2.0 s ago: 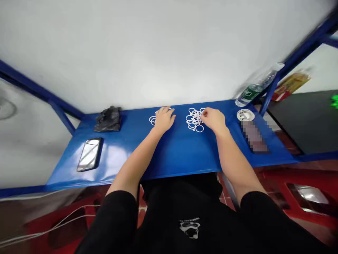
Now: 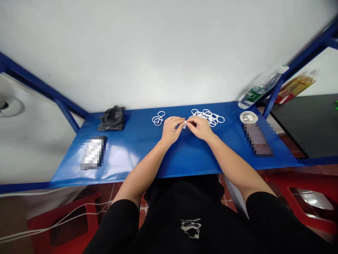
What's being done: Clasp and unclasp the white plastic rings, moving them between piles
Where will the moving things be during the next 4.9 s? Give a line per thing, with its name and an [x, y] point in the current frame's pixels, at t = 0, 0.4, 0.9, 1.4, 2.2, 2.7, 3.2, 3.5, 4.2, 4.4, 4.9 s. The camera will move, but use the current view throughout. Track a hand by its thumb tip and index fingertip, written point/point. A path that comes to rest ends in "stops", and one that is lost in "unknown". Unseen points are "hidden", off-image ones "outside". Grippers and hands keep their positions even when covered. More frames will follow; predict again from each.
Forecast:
white plastic ring: [184, 125] [185, 126] [200, 117] [205, 112] hidden hidden hidden hidden hidden hidden hidden
white plastic ring: [158, 122] [158, 122] [159, 121] [161, 121] [181, 126] [182, 126] [185, 126] [186, 124] [185, 123] [192, 119] [204, 113]
white plastic ring: [156, 119] [156, 119] [156, 119] [156, 119] [156, 119] [156, 119] [156, 119] [156, 119] [156, 119] [156, 119] [163, 120]
left hand: [185, 122]/[186, 123] [185, 123]/[185, 125] [173, 121]/[171, 116] [164, 120]/[164, 121] [186, 125]/[185, 125] [185, 124]/[183, 122] [185, 123]/[185, 123] [184, 123]/[185, 123] [184, 124]/[185, 125] [182, 123]/[181, 121] [168, 121]/[168, 118]
right hand: [186, 123]/[186, 125] [186, 123]/[186, 126] [198, 116]/[197, 117] [205, 115]/[206, 117] [185, 127]/[182, 127] [186, 126]/[181, 123] [186, 124]/[184, 125] [186, 123]/[183, 123] [186, 123]/[182, 123] [190, 119]/[187, 119] [200, 112]/[200, 111]

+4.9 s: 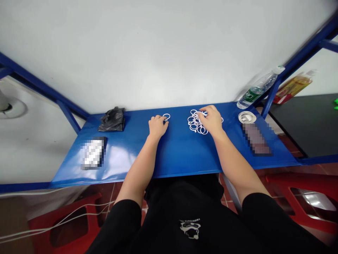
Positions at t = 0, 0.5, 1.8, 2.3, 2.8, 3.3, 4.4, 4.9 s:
white plastic ring: [166, 116] [180, 119] [182, 122] [198, 115] hidden hidden hidden hidden
white plastic ring: [163, 121] hidden hidden [169, 123] [172, 126] [178, 124] [181, 128] [181, 130]
left hand: [168, 121]/[167, 118] [177, 124]/[180, 123] [181, 122]/[180, 122] [162, 118]/[165, 115] [171, 126]/[176, 123] [180, 124]/[180, 123] [184, 124]/[184, 125] [184, 128]/[185, 123]
right hand: [199, 112]/[199, 111] [184, 126]/[180, 122] [186, 121]/[184, 121] [196, 113]/[193, 113] [188, 121]/[185, 122] [184, 125]/[181, 123] [186, 124]/[183, 123] [198, 114]/[196, 110]

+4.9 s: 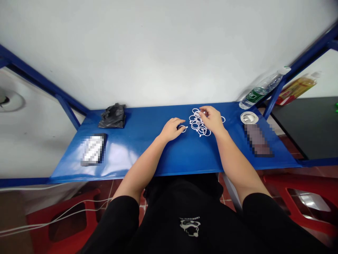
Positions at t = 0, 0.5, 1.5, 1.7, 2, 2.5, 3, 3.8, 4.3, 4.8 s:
white plastic ring: [182, 129] [182, 129] [181, 129] [182, 127] [184, 126] [186, 125] [187, 125] [166, 116] [162, 117] [157, 117]
left hand: [185, 127]/[186, 122] [186, 133]/[185, 124] [185, 130]/[181, 130] [185, 129]/[182, 128] [183, 127]/[184, 127] [184, 124]/[186, 124] [186, 125]/[187, 125] [168, 117]/[170, 116] [171, 119]/[170, 116] [184, 123]/[181, 114]
right hand: [200, 112]/[198, 109] [185, 128]/[183, 127] [186, 128]/[184, 129] [185, 126]/[184, 128] [186, 127]/[183, 126] [188, 126]/[186, 127] [189, 127]/[187, 128] [202, 111]/[200, 108] [201, 116]/[198, 114] [188, 123]/[188, 124]

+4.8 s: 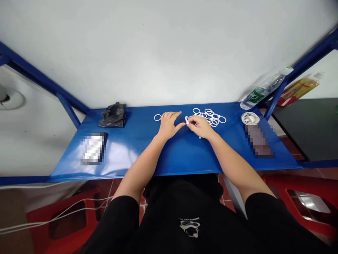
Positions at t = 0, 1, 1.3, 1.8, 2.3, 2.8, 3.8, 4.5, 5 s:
white plastic ring: [187, 121] [188, 126] [188, 127] [188, 126] [187, 121] [160, 114] [154, 113] stops
white plastic ring: hidden hidden hidden hidden hidden [191, 118] [190, 121] [184, 126] [187, 127]
left hand: [184, 123]/[182, 114] [186, 125]/[186, 126] [186, 126]/[187, 127] [187, 127]/[186, 127] [185, 125]/[183, 126] [165, 117]/[162, 118] [186, 124]/[184, 119] [184, 123]/[184, 125] [188, 126]/[187, 128]
right hand: [188, 124]/[188, 124] [187, 127]/[189, 131] [189, 128]/[190, 132] [189, 127]/[188, 131] [190, 124]/[184, 119] [191, 123]/[187, 118] [191, 119]/[186, 116] [188, 123]/[183, 121] [191, 125]/[189, 127]

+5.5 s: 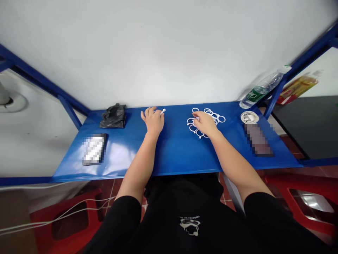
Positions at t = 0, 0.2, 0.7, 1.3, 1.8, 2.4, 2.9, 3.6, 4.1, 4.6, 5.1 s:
white plastic ring: [161, 113] [157, 116] [154, 122] stops
white plastic ring: [190, 121] [190, 121] [190, 122] [185, 124] [186, 125] [186, 126] [179, 119] [168, 119] [160, 119] [160, 119] hidden
white plastic ring: hidden hidden hidden hidden hidden hidden [191, 126] [190, 126] [187, 125] [188, 126] [177, 119]
left hand: [163, 114]/[163, 114] [159, 115]/[158, 114] [184, 126]/[185, 121] [183, 125]/[183, 127] [185, 125]/[184, 127] [186, 127]/[184, 129] [181, 121]/[178, 123] [170, 120]/[166, 115] [187, 126]/[185, 126] [188, 127]/[184, 129] [180, 120]/[178, 123]
right hand: [195, 119]/[191, 114] [193, 121]/[189, 116] [189, 122]/[186, 121] [186, 125]/[184, 124] [188, 126]/[186, 125] [189, 127]/[187, 129] [192, 123]/[185, 116] [192, 124]/[186, 122] [188, 126]/[184, 123] [189, 127]/[186, 127] [190, 122]/[184, 116]

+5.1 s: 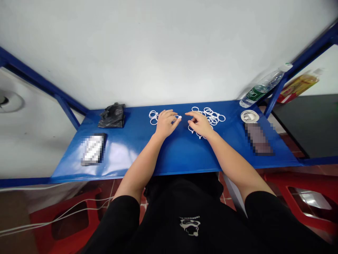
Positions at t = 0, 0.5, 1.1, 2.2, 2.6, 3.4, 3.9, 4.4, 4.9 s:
white plastic ring: [177, 119] [157, 114] [150, 113] hidden hidden hidden hidden hidden hidden
white plastic ring: [191, 128] [191, 128] [191, 127] [184, 126] [185, 127] [168, 113] [157, 115] stops
white plastic ring: hidden hidden hidden hidden hidden hidden [196, 120] [183, 121] [182, 123]
left hand: [180, 119]/[177, 122] [163, 117]/[159, 115] [152, 114]/[149, 113] [184, 122]/[182, 126] [186, 125]/[184, 127] [173, 114]/[170, 119] [161, 112]/[155, 113] [181, 121]/[182, 117] [180, 124]/[184, 122]
right hand: [189, 121]/[184, 115] [203, 112]/[198, 111] [193, 130]/[189, 130] [185, 123]/[182, 124] [188, 125]/[184, 126] [194, 116]/[191, 111] [197, 117]/[195, 118] [186, 120]/[185, 120] [185, 122]/[184, 123]

